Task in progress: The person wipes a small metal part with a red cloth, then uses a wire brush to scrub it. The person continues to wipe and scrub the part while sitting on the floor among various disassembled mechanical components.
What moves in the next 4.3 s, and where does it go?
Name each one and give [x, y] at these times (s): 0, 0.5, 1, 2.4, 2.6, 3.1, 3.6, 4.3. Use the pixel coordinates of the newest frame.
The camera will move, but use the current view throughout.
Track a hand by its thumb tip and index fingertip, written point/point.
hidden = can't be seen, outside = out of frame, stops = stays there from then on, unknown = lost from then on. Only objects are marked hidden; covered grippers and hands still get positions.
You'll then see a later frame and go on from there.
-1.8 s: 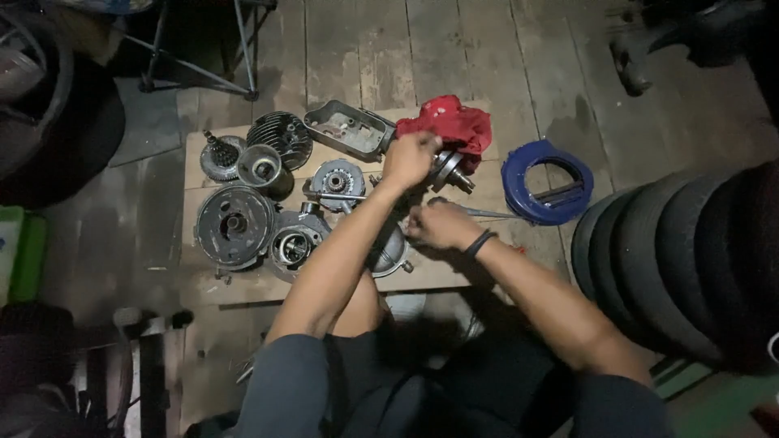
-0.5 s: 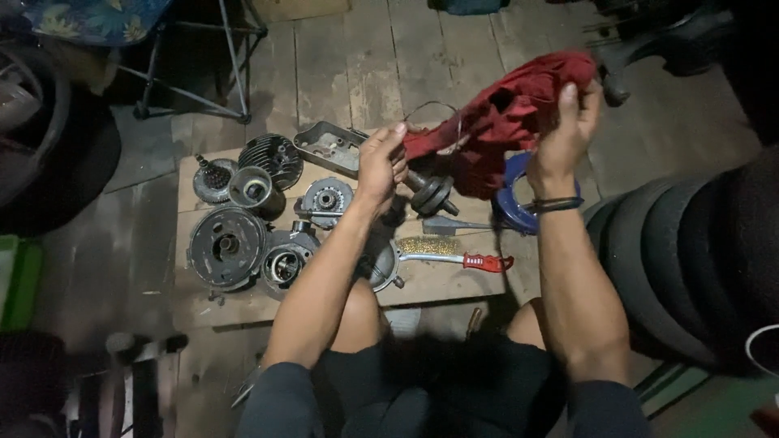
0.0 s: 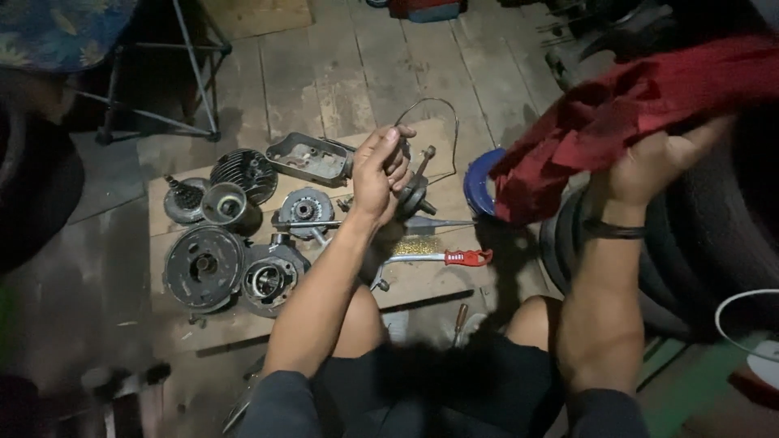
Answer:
red cloth: [615, 116] [645, 178] [597, 154] [524, 185] [530, 181] [534, 172] [533, 182] [529, 198]
thin dark wire: [428, 101] [503, 140] [495, 148] [506, 141] [508, 141] [500, 113] [502, 122] hidden
left hand: [394, 132]/[410, 134] [475, 157]/[484, 153] [483, 156]/[484, 156] [495, 166]/[497, 159] [524, 182]/[519, 164] [502, 141]/[500, 137] [502, 140]/[500, 138] [514, 183]/[503, 189]
right hand: [645, 105]/[737, 99] [700, 151]/[766, 136] [578, 152]/[615, 117] [534, 146]/[553, 148] [540, 146]/[538, 155] [588, 152]/[563, 147] [513, 177]/[519, 161] [509, 194]/[513, 180]

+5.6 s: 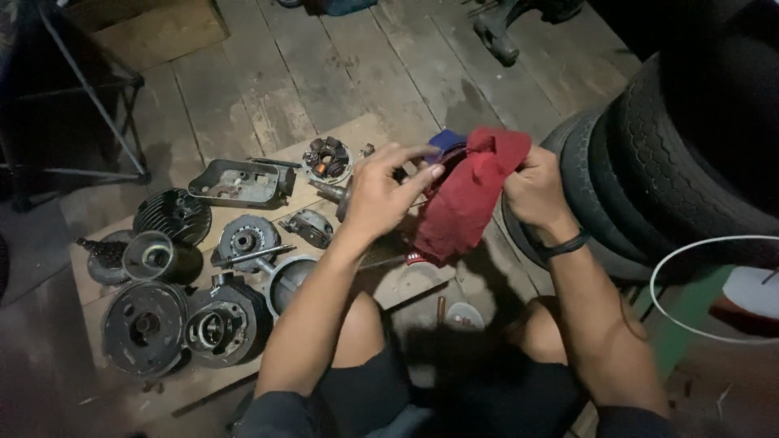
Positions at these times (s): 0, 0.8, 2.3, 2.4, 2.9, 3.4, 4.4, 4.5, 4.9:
red cloth: [469, 192] [465, 196] [472, 204] [476, 208] [500, 169] [472, 179] [488, 185] [488, 188] [499, 177]
thin dark wire: [435, 161] [446, 168] [458, 187] [444, 182] [425, 162] [428, 181] [432, 169] [431, 169] [395, 147]
left hand: [438, 169]/[436, 151] [442, 173]/[443, 169] [451, 191]/[454, 190] [435, 186]/[436, 181] [418, 166]/[414, 160] [437, 180]/[436, 174] [401, 168]/[400, 166] [403, 168]/[402, 166] [362, 149]/[361, 153]
right hand: [478, 152]/[483, 163] [444, 179]/[455, 174] [470, 176]/[473, 179] [478, 170]/[481, 174] [482, 151]/[496, 136] [434, 186]/[443, 175] [483, 163]/[488, 174] [497, 161]/[497, 175] [521, 141]/[522, 152]

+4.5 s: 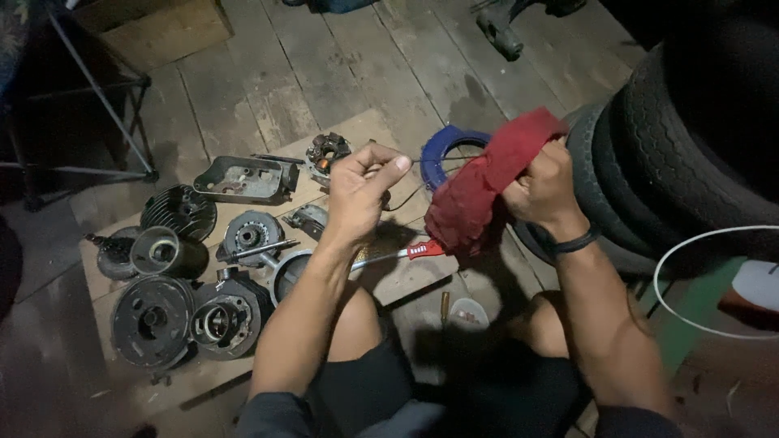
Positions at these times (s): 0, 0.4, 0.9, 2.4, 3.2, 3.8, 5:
red cloth: [489, 178] [501, 168] [510, 156] [488, 152] [480, 187] [501, 180] [490, 187]
thin dark wire: [432, 159] [395, 138] [409, 140] [427, 168] [438, 224] [444, 210] [462, 202]
left hand: [404, 159]/[403, 157] [363, 140]/[362, 144] [388, 142]/[384, 140] [425, 162]/[421, 160] [444, 176]/[445, 171] [437, 173]/[436, 167] [433, 172]/[432, 168]
right hand: [498, 151]/[498, 165] [523, 131]/[524, 142] [528, 123]/[532, 125] [488, 143]/[491, 143] [456, 167]/[460, 166] [464, 167]/[467, 165] [463, 171]/[465, 170]

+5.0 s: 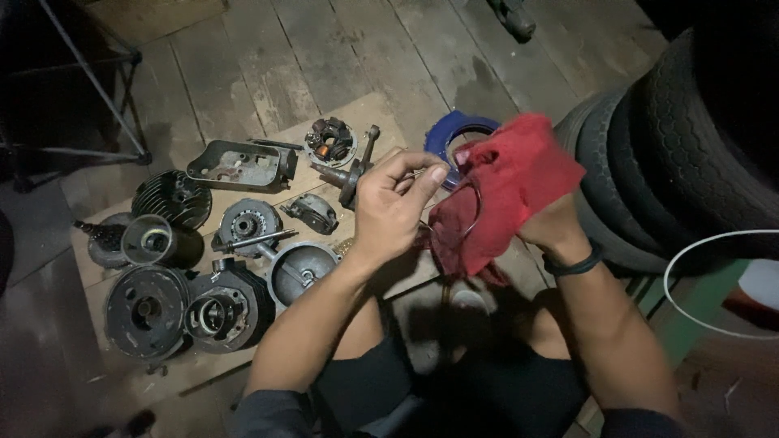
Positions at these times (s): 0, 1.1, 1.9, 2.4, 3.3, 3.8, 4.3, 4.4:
red cloth: [505, 185] [381, 145] [356, 148] stops
thin dark wire: [475, 201] [358, 122] [450, 189] [444, 189] [430, 192] [428, 201] [436, 174] [437, 182]
left hand: [444, 168]/[443, 163] [332, 127]/[334, 125] [443, 158]/[447, 156] [440, 159]/[443, 160] [424, 154]/[429, 158] [403, 147]/[403, 146] [431, 168]/[432, 159] [432, 171]/[435, 163]
right hand: [474, 165]/[477, 164] [404, 193]/[422, 191] [458, 178]/[464, 154] [448, 171]/[460, 158] [429, 172]/[440, 165] [443, 166]/[453, 154] [445, 166]/[449, 157] [442, 167]/[447, 162]

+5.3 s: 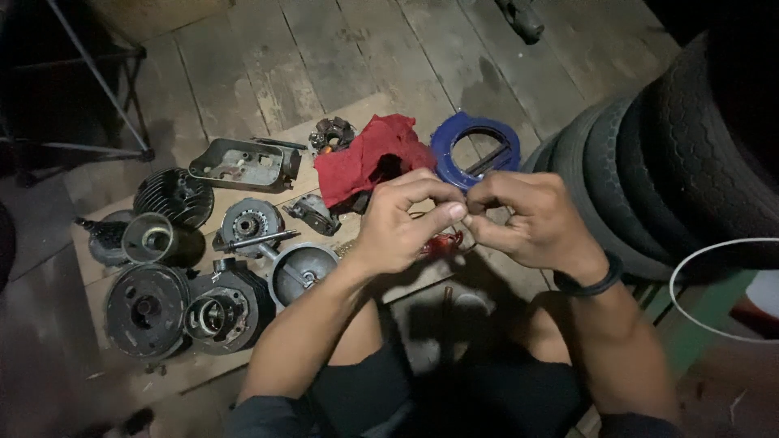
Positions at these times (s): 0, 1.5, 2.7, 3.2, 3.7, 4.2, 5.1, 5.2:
thin dark wire: [463, 213] [457, 203] [457, 192] [452, 188] [440, 197] [443, 217] [455, 198] [461, 201]
left hand: [464, 208]/[467, 202] [454, 198]/[455, 191] [446, 188]/[445, 174] [446, 192]/[446, 183] [439, 201]/[434, 202] [429, 198]/[433, 192] [450, 192]/[448, 172] [458, 198]/[451, 175]
right hand: [463, 205]/[465, 211] [458, 202]/[464, 183] [467, 184]/[469, 172] [455, 185]/[459, 176] [449, 193]/[448, 188] [444, 199]/[443, 197] [471, 170]/[472, 168] [468, 172]/[470, 170]

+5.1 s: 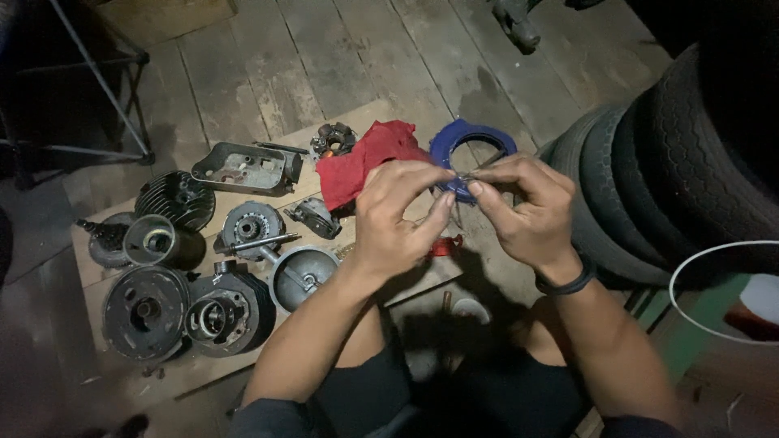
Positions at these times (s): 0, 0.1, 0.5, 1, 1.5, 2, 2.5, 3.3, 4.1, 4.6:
thin dark wire: [458, 201] [463, 204] [444, 202] [453, 199] [466, 209] [464, 225] [461, 227] [468, 219] stops
left hand: [453, 195]/[451, 175] [460, 201]/[454, 178] [456, 195]/[455, 188] [451, 202]/[453, 195] [458, 196]/[448, 176] [454, 200]/[448, 190] [449, 203]/[449, 201] [452, 198]/[450, 194] [454, 199]/[453, 198] [451, 209]/[445, 207]
right hand: [473, 174]/[475, 172] [471, 175]/[472, 174] [467, 179]/[467, 178] [460, 186]/[463, 191] [478, 174]/[479, 181] [460, 187]/[466, 192] [451, 191]/[457, 198] [456, 189]/[462, 198] [462, 189]/[465, 198] [488, 169]/[491, 180]

